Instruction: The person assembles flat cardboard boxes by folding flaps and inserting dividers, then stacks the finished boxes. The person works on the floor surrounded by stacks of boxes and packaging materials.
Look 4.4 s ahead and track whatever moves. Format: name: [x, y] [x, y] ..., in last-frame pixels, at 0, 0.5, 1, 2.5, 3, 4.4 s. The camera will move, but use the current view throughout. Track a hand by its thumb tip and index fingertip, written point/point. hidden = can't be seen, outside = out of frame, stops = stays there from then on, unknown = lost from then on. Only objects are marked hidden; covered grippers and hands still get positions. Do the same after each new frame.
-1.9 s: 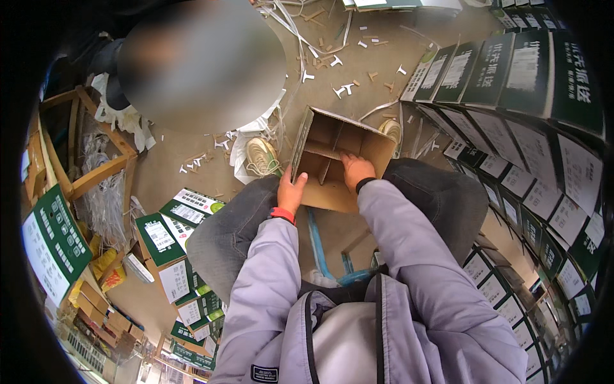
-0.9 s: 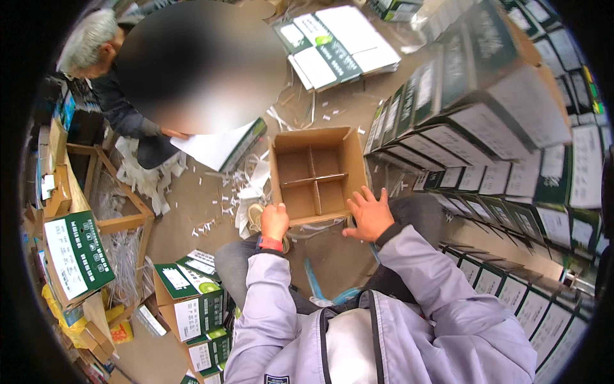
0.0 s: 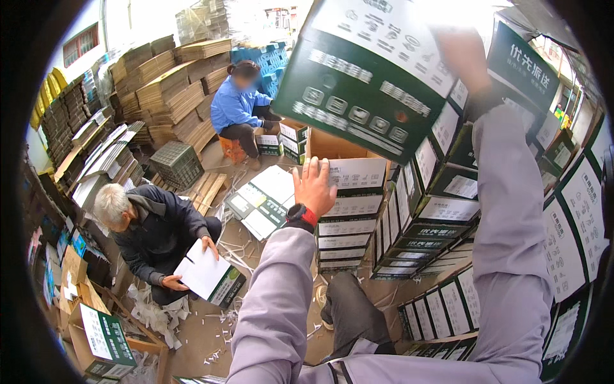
green and white cardboard box: [369, 75] [372, 101] [351, 132] [383, 146] stops
left hand: [331, 186]/[324, 159] [335, 203]/[330, 180] [335, 212]/[328, 188] [294, 326]/[289, 320] [284, 322]/[284, 320] [265, 302]/[265, 300]
right hand: [434, 36]/[430, 26] [381, 39]/[395, 52] [358, 81]/[376, 87] [343, 262]/[335, 248] [316, 295]/[316, 278] [276, 221]/[280, 223]

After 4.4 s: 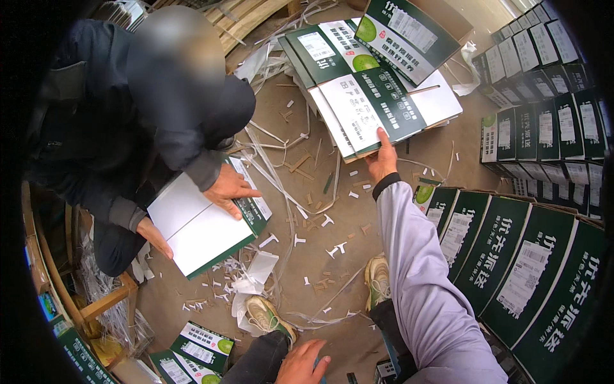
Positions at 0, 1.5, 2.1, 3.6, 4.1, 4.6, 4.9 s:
bundle of flat cardboard boxes: [369, 94] [337, 344] [460, 286] [433, 219] [446, 231] [439, 224] [439, 224]
green and white cardboard box: hidden hidden hidden hidden [394, 264] [341, 353] [349, 353]
left hand: [326, 361]/[321, 344] [328, 350]/[331, 332] outside/[405, 345] [379, 303]/[367, 276] [343, 317]/[331, 308] outside [329, 383]/[317, 377]
right hand: [379, 129]/[379, 130] [339, 351]/[370, 329] [398, 378]/[431, 367] [427, 365]/[445, 355] [389, 365]/[406, 354] [355, 363]/[380, 326] [369, 342]/[378, 307]

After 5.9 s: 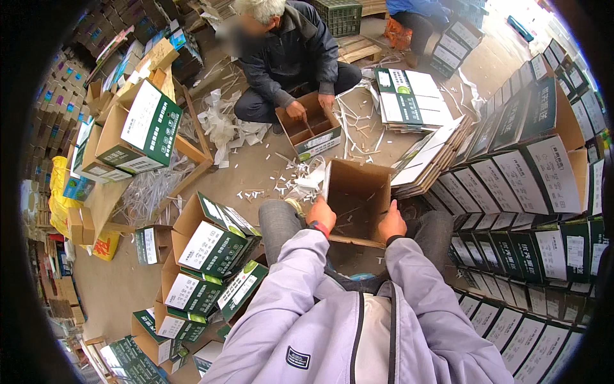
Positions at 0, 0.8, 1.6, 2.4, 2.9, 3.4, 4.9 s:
green and white cardboard box: [358, 203] [353, 208] [357, 204] [341, 205] [345, 197] [346, 191] [341, 194]
left hand: [325, 210]/[320, 200] [339, 213]/[328, 212] [343, 162]/[342, 154] [316, 188]/[315, 189] [320, 220]/[315, 211] [341, 215]/[322, 198] [339, 203]/[331, 188]
right hand: [385, 220]/[396, 201] [362, 212]/[382, 206] [347, 167]/[349, 158] [375, 223]/[379, 198] [390, 208]/[392, 196] [368, 214]/[374, 190] [350, 194]/[353, 183]

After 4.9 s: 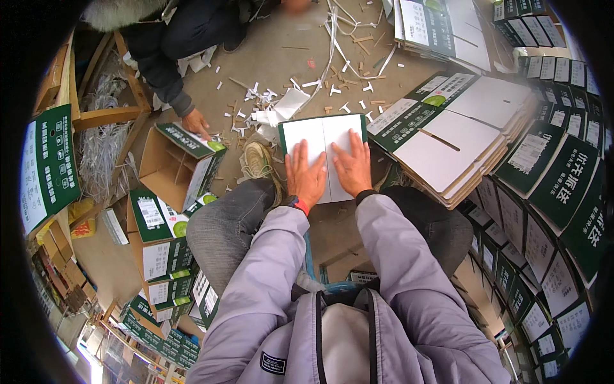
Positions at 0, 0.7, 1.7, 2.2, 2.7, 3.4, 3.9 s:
green and white cardboard box: [324, 156] [332, 164] [327, 169] [316, 145] hidden hidden hidden
left hand: [320, 169]/[309, 146] [283, 172]/[286, 170] [301, 189]/[295, 185] [268, 204]/[273, 212] unknown
right hand: [337, 158]/[343, 140] [381, 180]/[374, 180] [340, 156]/[342, 154] [382, 255]/[388, 235] unknown

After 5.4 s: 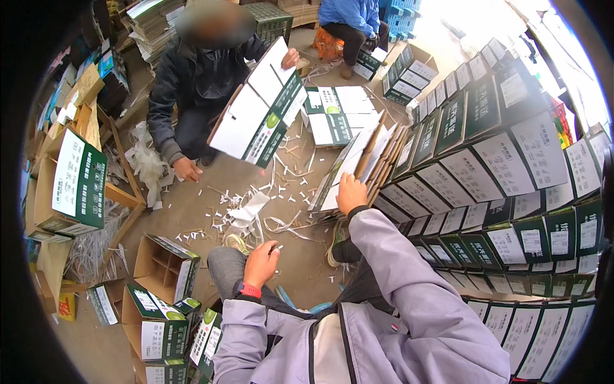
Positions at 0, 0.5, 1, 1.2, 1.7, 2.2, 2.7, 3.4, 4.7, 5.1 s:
bundle of flat cardboard boxes: [376, 161] [376, 161] [376, 161] [376, 161] [376, 161] [376, 161] [376, 161] [376, 161] [360, 168] [359, 169]
green and white cardboard box: [345, 168] [323, 206] [290, 230] [283, 237] [288, 229] [282, 231] [263, 235] [261, 231] [272, 239] [270, 237]
left hand: [274, 252]/[272, 245] [279, 223]/[264, 209] [270, 230]/[253, 211] [260, 242]/[248, 221] [250, 255]/[243, 236] [250, 253]/[242, 237] [238, 260]/[229, 249] [236, 264]/[238, 260] [233, 253]/[231, 253] [231, 248]/[228, 249]
right hand: [334, 194]/[343, 173] [332, 247]/[337, 241] [333, 275]/[334, 265] [332, 260]/[325, 250] [330, 242]/[329, 225] [319, 239]/[324, 224] [320, 217]/[323, 211] [264, 165]/[261, 162] [361, 185]/[387, 177] [358, 192]/[368, 190]

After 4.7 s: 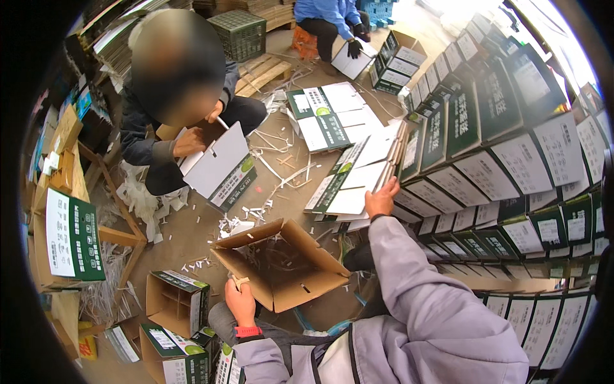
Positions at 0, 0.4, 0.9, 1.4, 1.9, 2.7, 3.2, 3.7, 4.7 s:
bundle of flat cardboard boxes: [365, 173] [363, 173] [356, 188] stops
left hand: [242, 283]/[240, 284] [238, 279]/[236, 279] [242, 282]/[235, 273] [263, 288]/[255, 283] [243, 262]/[224, 247] [272, 269]/[270, 258] [273, 246]/[267, 227] [281, 263]/[271, 240] [298, 289]/[284, 283]
right hand: [368, 191]/[395, 180] [366, 198]/[376, 194] [337, 233]/[344, 217] [332, 249]/[335, 231] [326, 287]/[322, 284] [302, 300]/[307, 288] [299, 299]/[302, 282] [303, 289]/[293, 274] [345, 310]/[348, 294]

